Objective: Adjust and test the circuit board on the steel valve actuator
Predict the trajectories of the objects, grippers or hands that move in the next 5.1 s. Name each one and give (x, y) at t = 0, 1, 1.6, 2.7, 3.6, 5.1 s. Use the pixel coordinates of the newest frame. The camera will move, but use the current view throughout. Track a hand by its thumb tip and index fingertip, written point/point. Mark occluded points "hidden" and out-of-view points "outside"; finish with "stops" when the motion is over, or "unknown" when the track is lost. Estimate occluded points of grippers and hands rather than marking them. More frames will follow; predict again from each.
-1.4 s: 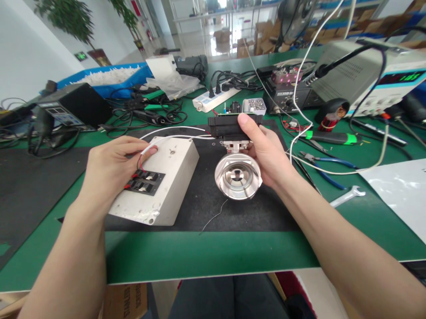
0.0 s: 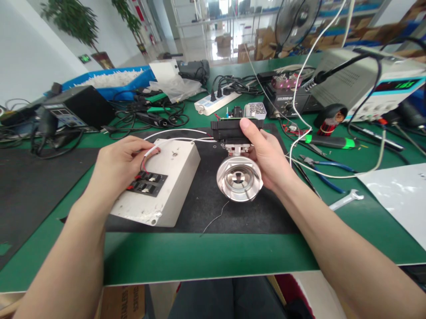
steel valve actuator with circuit board: (238, 158) (231, 169) (232, 167) stops
left hand: (156, 150)/(157, 152) (229, 127)/(220, 132) (230, 126)/(227, 131) (234, 125)/(231, 129) stops
right hand: (245, 117)/(234, 127) (226, 140)/(233, 125) (228, 137)/(233, 125) (231, 133)/(235, 124) stops

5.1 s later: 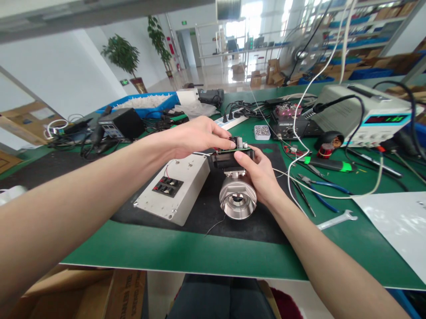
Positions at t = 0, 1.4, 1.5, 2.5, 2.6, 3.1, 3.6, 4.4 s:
left hand: (238, 147)/(235, 148) (179, 163)/(176, 162) stops
right hand: (236, 153)/(240, 145) (243, 143)/(240, 148) stops

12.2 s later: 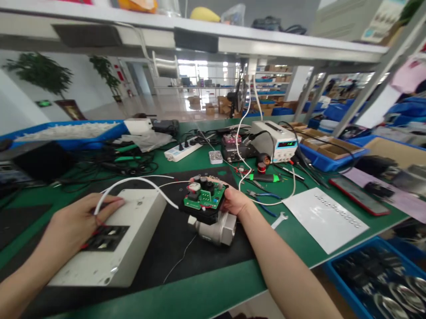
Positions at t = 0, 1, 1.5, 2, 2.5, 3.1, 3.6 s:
steel valve actuator with circuit board: (208, 211) (211, 200) (214, 205) (212, 209) (211, 211) (205, 218) (209, 225)
right hand: (228, 192)/(198, 182) (224, 161)/(205, 164) (228, 164)/(200, 179) (229, 169)/(200, 184) (228, 175)/(198, 185) (227, 188)/(197, 189) (207, 192)/(198, 199)

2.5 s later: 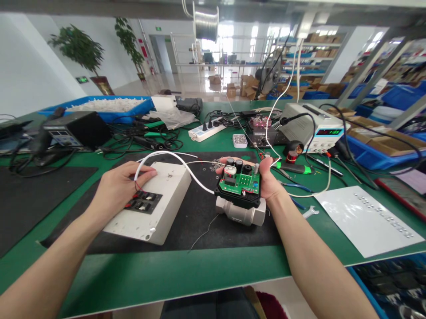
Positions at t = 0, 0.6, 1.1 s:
steel valve actuator with circuit board: (240, 191) (238, 197) (242, 204)
left hand: (154, 172)/(153, 172) (238, 236)/(239, 160) (254, 235)/(233, 169)
right hand: (264, 156)/(226, 165) (266, 169)/(227, 167) (244, 170)/(228, 177)

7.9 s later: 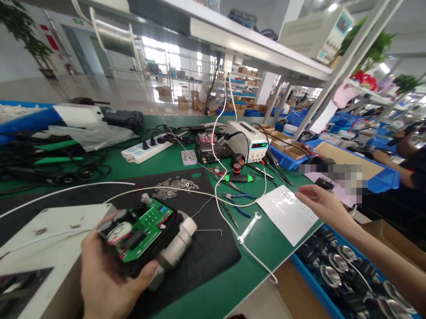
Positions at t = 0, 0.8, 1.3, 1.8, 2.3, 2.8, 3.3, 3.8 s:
steel valve actuator with circuit board: (146, 237) (148, 234) (147, 234) (149, 233) (150, 240) (149, 234) (148, 238) (152, 245)
thin metal hex key: (210, 230) (199, 252) (204, 255) (209, 280) (209, 288) (210, 295) (178, 306) outside
left hand: (160, 252)/(120, 216) (161, 251)/(121, 216) (160, 246)/(120, 215) (163, 247)/(122, 216) (169, 258)/(125, 219) (166, 247)/(122, 216) (164, 268)/(122, 220) (172, 270)/(123, 223)
right hand: (296, 193)/(298, 192) (223, 245)/(223, 246) (226, 248)/(230, 250) (232, 271)/(233, 261) (236, 279)/(239, 275) (240, 280)/(238, 275) unknown

